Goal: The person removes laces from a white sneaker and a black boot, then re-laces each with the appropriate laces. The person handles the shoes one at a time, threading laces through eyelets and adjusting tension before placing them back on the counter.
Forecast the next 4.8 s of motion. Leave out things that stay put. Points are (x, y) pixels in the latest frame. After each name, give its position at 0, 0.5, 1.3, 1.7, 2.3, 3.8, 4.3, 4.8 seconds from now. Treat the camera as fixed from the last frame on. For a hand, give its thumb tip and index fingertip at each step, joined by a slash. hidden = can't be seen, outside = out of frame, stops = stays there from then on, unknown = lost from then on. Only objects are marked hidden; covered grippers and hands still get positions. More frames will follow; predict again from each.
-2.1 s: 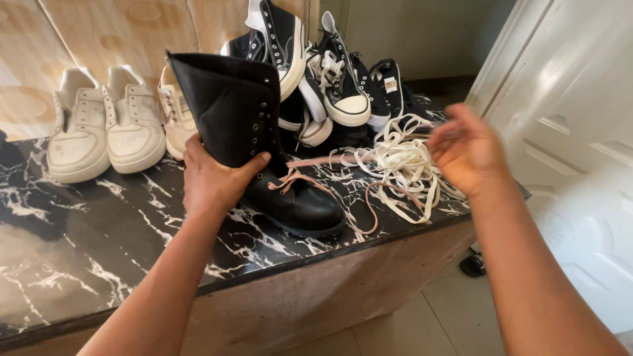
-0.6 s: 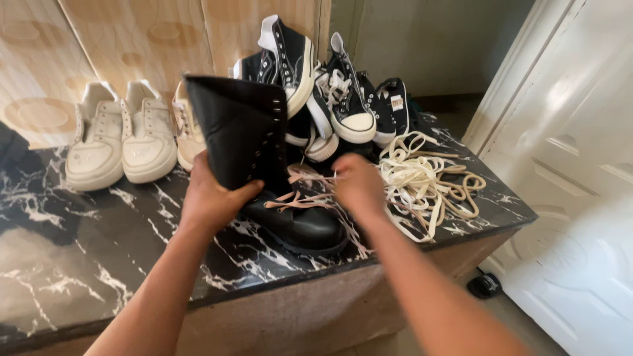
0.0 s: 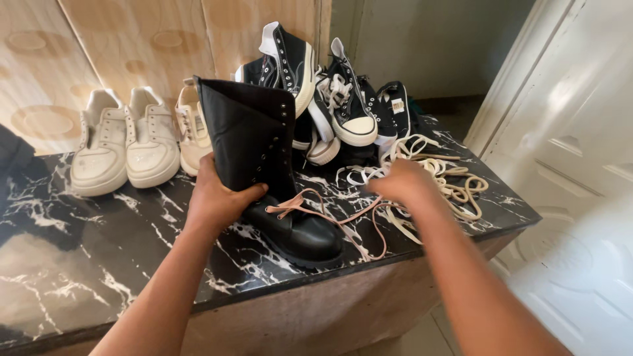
pink shoelace: (341, 216) (289, 204) (361, 194) (305, 213) (305, 204) (413, 191) (410, 188) (410, 175)
right hand: (370, 186)/(387, 180) (297, 219)/(290, 207) (481, 164)/(484, 169) (315, 224)/(323, 201) (310, 216)/(318, 209) (397, 156)/(396, 158) (401, 181)/(417, 179) (278, 266)/(280, 196)

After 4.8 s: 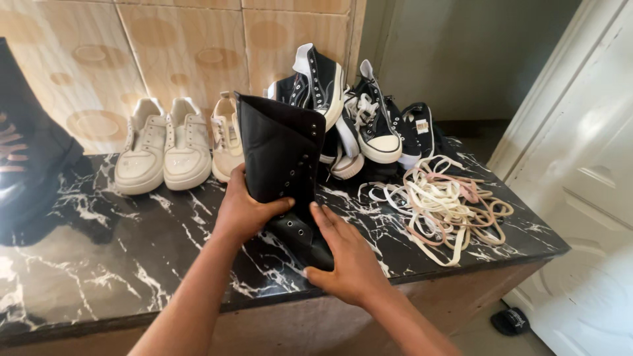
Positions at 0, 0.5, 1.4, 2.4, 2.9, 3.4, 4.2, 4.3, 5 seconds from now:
black leather boot: (287, 193) (146, 223) outside outside (27, 95) outside (4, 97) (3, 96) outside
black leather boot: (25, 148) (25, 148) outside outside outside outside outside outside (9, 204)
pink shoelace: (10, 146) (10, 146) outside outside outside outside outside outside (79, 218)
left hand: (288, 204)/(250, 164) (111, 212)/(117, 202) outside outside outside outside outside outside (102, 323)/(74, 253)
right hand: (304, 271)/(309, 206) (202, 305)/(187, 241) (7, 335)/(17, 273) outside (27, 159)/(63, 142) (57, 178)/(73, 154) (4, 162)/(60, 141) (4, 156)/(62, 141) (98, 192)/(86, 202)

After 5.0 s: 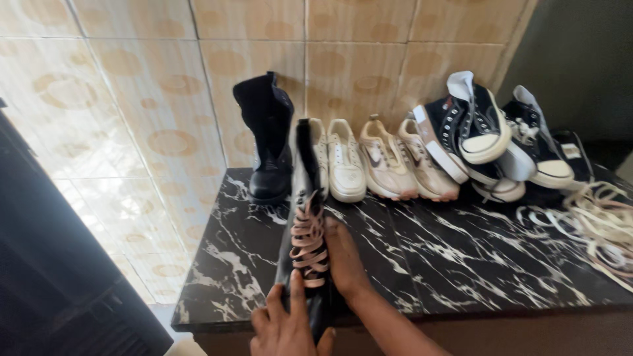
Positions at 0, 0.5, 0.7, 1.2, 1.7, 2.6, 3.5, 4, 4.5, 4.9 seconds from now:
black leather boot: (308, 232) (426, 213) (454, 207) (545, 230) (553, 231) (556, 229) (546, 236) (555, 234) (513, 231) (513, 231)
pink shoelace: (310, 242) (432, 219) (463, 211) (556, 224) (553, 211) (560, 216) (547, 227) (559, 221) (517, 219) (528, 227)
left hand: (327, 339)/(293, 272) (455, 315)/(413, 243) (500, 310)/(446, 237) (582, 216)/(531, 217) (574, 173)/(559, 182) (541, 182)/(535, 188) (539, 194)/(532, 175) (536, 193)/(525, 187) (438, 203)/(425, 206) (509, 217)/(492, 213)
right hand: (332, 220)/(311, 227) (451, 216)/(427, 214) (475, 212)/(451, 210) (553, 228)/(563, 202) (528, 230)/(550, 193) (566, 187)/(566, 179) (546, 213)/(543, 197) (571, 198)/(573, 183) (601, 181)/(581, 188) (542, 213)/(536, 205)

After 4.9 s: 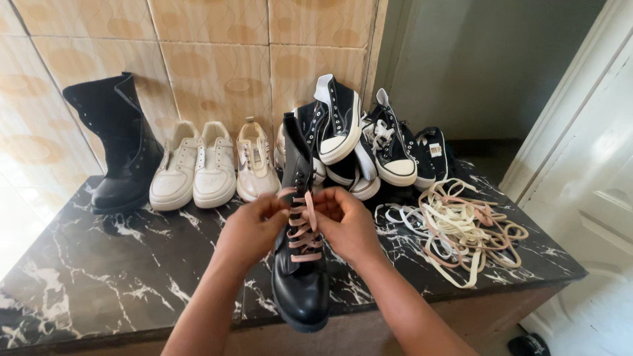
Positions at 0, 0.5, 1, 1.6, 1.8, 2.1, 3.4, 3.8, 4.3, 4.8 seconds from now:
pink shoelace: (304, 222) (309, 223) (304, 229) (306, 220) (309, 228) (303, 228) (308, 235) (308, 233) (307, 233) (312, 244)
left hand: (286, 213)/(283, 209) (305, 203)/(295, 197) (301, 208)/(286, 196) (310, 227)/(295, 227) (309, 213)/(304, 211) (276, 214)/(286, 213) (245, 209)/(247, 214) (297, 210)/(290, 214) (281, 208)/(284, 199) (315, 190)/(301, 166)
right hand: (308, 208)/(310, 200) (312, 193)/(308, 194) (312, 197)/(318, 193) (333, 215)/(321, 207) (312, 204)/(311, 208) (355, 197)/(343, 204) (390, 208)/(386, 209) (316, 207)/(324, 217) (324, 211)/(324, 221) (324, 205)/(327, 213)

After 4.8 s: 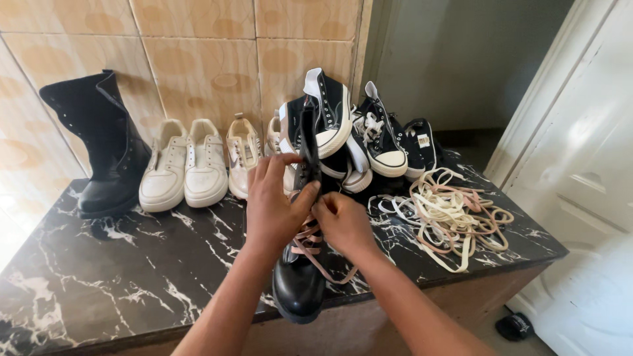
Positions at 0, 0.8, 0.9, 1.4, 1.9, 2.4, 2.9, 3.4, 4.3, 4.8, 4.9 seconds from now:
black leather boot: (304, 222) (306, 222) (302, 220) (305, 221) (314, 226) (315, 223) (311, 218) (318, 221) stops
pink shoelace: (310, 240) (313, 235) (310, 234) (317, 233) (327, 235) (324, 240) (327, 235) (323, 236) (327, 242) (336, 242) (335, 243)
left hand: (312, 185)/(297, 163) (306, 180)/(297, 163) (306, 179)/(296, 161) (306, 179)/(294, 159) (310, 185)/(302, 165) (313, 183)/(303, 164) (319, 181)/(311, 166) (286, 211)/(284, 199) (319, 189)/(295, 158) (322, 197)/(301, 164) (323, 196)/(302, 162)
right hand: (320, 201)/(322, 209) (331, 202)/(322, 204) (339, 199)/(332, 204) (360, 200)/(355, 218) (401, 194)/(385, 206) (327, 202)/(332, 210) (396, 216)/(407, 201) (331, 208)/(336, 197) (345, 225)/(337, 225) (355, 209)/(346, 231) (356, 202)/(348, 218)

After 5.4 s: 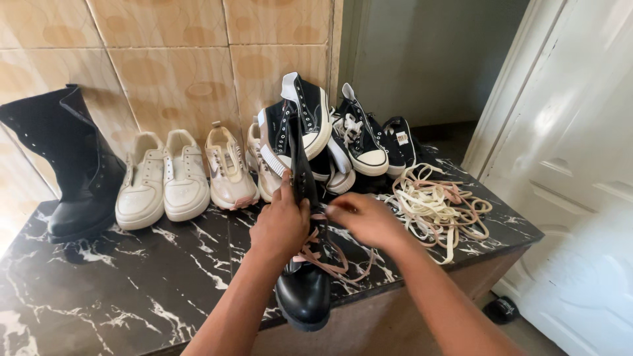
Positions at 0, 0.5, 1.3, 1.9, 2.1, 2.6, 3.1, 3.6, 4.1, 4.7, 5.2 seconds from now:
pink shoelace: (318, 247) (339, 254) (318, 253) (321, 253) (319, 256) (332, 255) (326, 255) (329, 253) (309, 249) (304, 253) (304, 251)
left hand: (305, 204)/(281, 171) (303, 203)/(277, 172) (314, 208)/(276, 176) (308, 208)/(274, 179) (307, 208)/(275, 179) (308, 209)/(275, 181) (306, 209)/(275, 182) (307, 201)/(269, 169) (289, 209)/(285, 188) (285, 213)/(277, 207) (273, 210)/(276, 219)
right hand: (329, 214)/(335, 210) (410, 151)/(404, 152) (322, 227)/(322, 232) (318, 210)/(322, 231) (323, 219)/(323, 233) (356, 230)/(355, 249) (347, 197)/(342, 207) (339, 221)/(343, 208) (320, 231)/(330, 231) (312, 225)/(313, 220) (316, 227)/(317, 222)

